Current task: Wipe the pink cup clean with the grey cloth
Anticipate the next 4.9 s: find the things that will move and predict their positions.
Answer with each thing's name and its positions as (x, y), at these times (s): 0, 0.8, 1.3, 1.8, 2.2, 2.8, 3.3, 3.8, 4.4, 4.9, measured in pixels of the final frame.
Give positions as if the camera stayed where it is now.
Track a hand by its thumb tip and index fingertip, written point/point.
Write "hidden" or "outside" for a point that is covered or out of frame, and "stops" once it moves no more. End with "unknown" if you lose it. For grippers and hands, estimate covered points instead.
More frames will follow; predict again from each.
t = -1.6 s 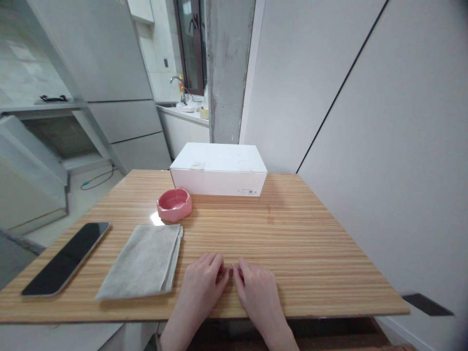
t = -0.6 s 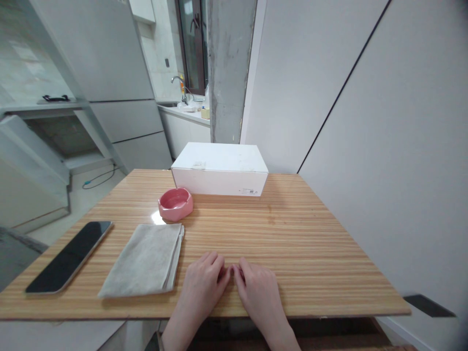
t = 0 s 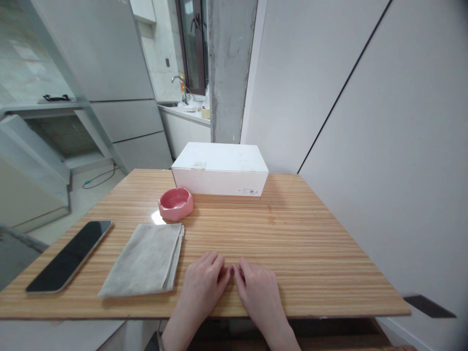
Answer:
pink faceted cup: (175, 204) (178, 202) (222, 205) (225, 206) (224, 207) (224, 207) (224, 207) (224, 207) (242, 220) (225, 228)
grey folded cloth: (147, 259) (147, 259) (147, 259) (147, 259) (149, 259) (184, 269) (266, 290) (295, 261) (259, 196) (238, 219)
left hand: (226, 266)/(222, 275) (190, 203)/(174, 188) (232, 209)/(220, 185) (237, 212)/(225, 187) (179, 266)/(178, 235) (190, 293)/(198, 264) outside/(290, 304) (233, 219)/(223, 192) (228, 202)/(235, 198) (223, 205)/(233, 209)
right hand: (238, 265)/(240, 277) (240, 264)/(240, 275) (240, 265)/(240, 274) (240, 265)/(240, 275) (241, 269)/(239, 280) (250, 283)/(241, 291) (275, 270)/(257, 270) (302, 251)/(298, 245) (259, 209)/(256, 199) (237, 248)/(224, 222)

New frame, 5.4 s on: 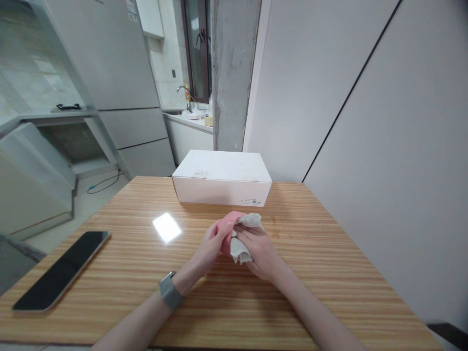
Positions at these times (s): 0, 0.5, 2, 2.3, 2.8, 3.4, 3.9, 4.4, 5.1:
pink faceted cup: (231, 230) (228, 236) (234, 235) (234, 235) (228, 243) (232, 238) (237, 234) (238, 235) (229, 242)
grey folded cloth: (244, 238) (242, 245) (249, 246) (251, 244) (241, 257) (244, 251) (254, 244) (252, 247) (242, 258)
left hand: (231, 222)/(237, 220) (221, 212)/(239, 224) (231, 224)/(241, 227) (231, 226)/(243, 225) (231, 228)/(239, 231) (232, 229)/(239, 229) (231, 229)/(235, 231) (235, 229)/(243, 223) (230, 226)/(234, 221)
right hand: (237, 253)/(224, 234) (234, 263)/(223, 239) (239, 264)/(231, 239) (241, 262)/(233, 237) (234, 275)/(224, 253) (237, 271)/(228, 246) (244, 264)/(235, 236) (242, 267)/(234, 241) (234, 274)/(225, 256)

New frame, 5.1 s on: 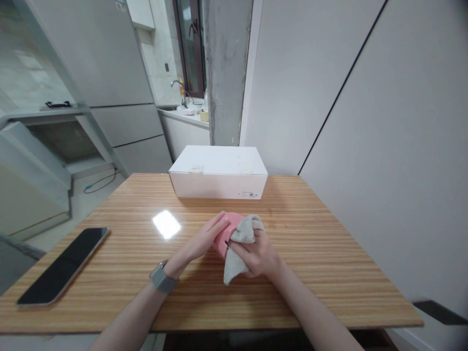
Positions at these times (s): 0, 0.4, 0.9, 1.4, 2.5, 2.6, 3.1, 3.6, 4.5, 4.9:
pink faceted cup: (227, 233) (237, 222) (229, 233) (235, 228) (223, 240) (224, 242) (236, 223) (222, 215) (232, 237) (233, 225)
grey folded cloth: (240, 247) (252, 233) (242, 248) (250, 240) (239, 255) (240, 255) (255, 230) (281, 205) (245, 216) (249, 212)
left hand: (228, 218)/(232, 213) (231, 225)/(236, 218) (229, 218)/(237, 226) (227, 220)/(239, 224) (225, 215)/(230, 225) (229, 220)/(237, 226) (240, 241)/(245, 225) (222, 217)/(224, 214) (220, 214)/(230, 221) (222, 213)/(231, 210)
right hand: (232, 262)/(224, 246) (243, 252)/(234, 228) (235, 260)/(229, 244) (241, 258)/(233, 238) (231, 263)/(224, 254) (231, 263)/(226, 256) (246, 251)/(237, 225) (276, 212)/(271, 200) (247, 212)/(238, 210) (249, 211)/(243, 208)

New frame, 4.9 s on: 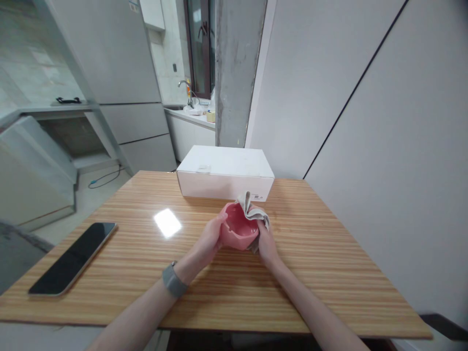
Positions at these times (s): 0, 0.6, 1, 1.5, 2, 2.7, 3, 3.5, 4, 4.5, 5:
grey folded cloth: (255, 214) (257, 215) (261, 212) (258, 212) (264, 213) (263, 213) (263, 213) (257, 211) (258, 212) (260, 213) hidden
left hand: (228, 214)/(237, 211) (230, 215)/(238, 222) (230, 214)/(242, 219) (231, 214)/(240, 219) (230, 214)/(242, 218) (232, 215)/(235, 207) (233, 216)/(240, 216) unknown
right hand: (256, 213)/(249, 210) (258, 211)/(249, 209) (264, 210)/(254, 205) (261, 209)/(250, 206) (268, 208)/(257, 205) unknown

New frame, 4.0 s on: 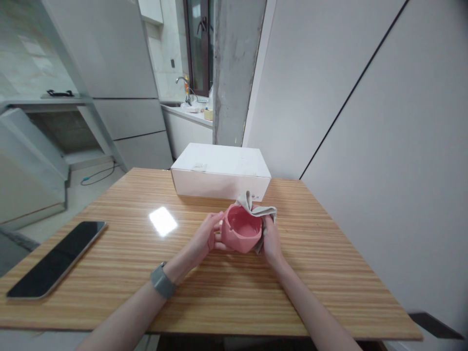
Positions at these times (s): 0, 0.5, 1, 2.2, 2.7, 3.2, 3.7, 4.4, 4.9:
pink faceted cup: (242, 228) (236, 229) (235, 230) (236, 230) (243, 228) (232, 219) (235, 229) (227, 217) (235, 226)
grey folded cloth: (254, 212) (255, 213) hidden hidden (260, 211) (256, 215) (256, 217) (250, 224) (260, 217)
left hand: (225, 215)/(228, 218) (225, 220)/(230, 212) (223, 214)/(234, 216) (230, 220)/(229, 212) (227, 218)/(226, 214) (228, 220)/(221, 207) (238, 258)/(229, 205) (238, 237)/(216, 198) (235, 233)/(230, 211)

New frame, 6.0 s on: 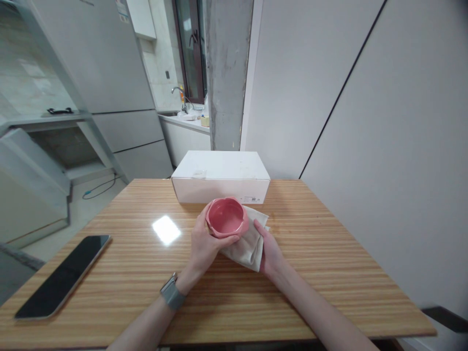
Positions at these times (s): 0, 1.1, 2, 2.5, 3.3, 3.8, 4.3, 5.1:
pink faceted cup: (227, 219) (231, 237) (212, 213) (210, 210) (274, 223) (288, 221) stops
grey folded cloth: (247, 241) (250, 242) (227, 245) (271, 246) (317, 281) stops
left hand: (238, 235)/(215, 202) (221, 215)/(237, 214) (200, 210)/(214, 207) (208, 210)/(206, 201) (280, 227)/(264, 210) (303, 237)/(280, 208) (290, 238)/(276, 212) (216, 270)/(214, 282)
right hand: (249, 221)/(236, 219) (251, 264)/(241, 236) (231, 272)/(216, 242) (286, 228)/(269, 232) (327, 269)/(328, 236) (333, 267)/(330, 239) (329, 259)/(320, 246) (250, 276)/(251, 289)

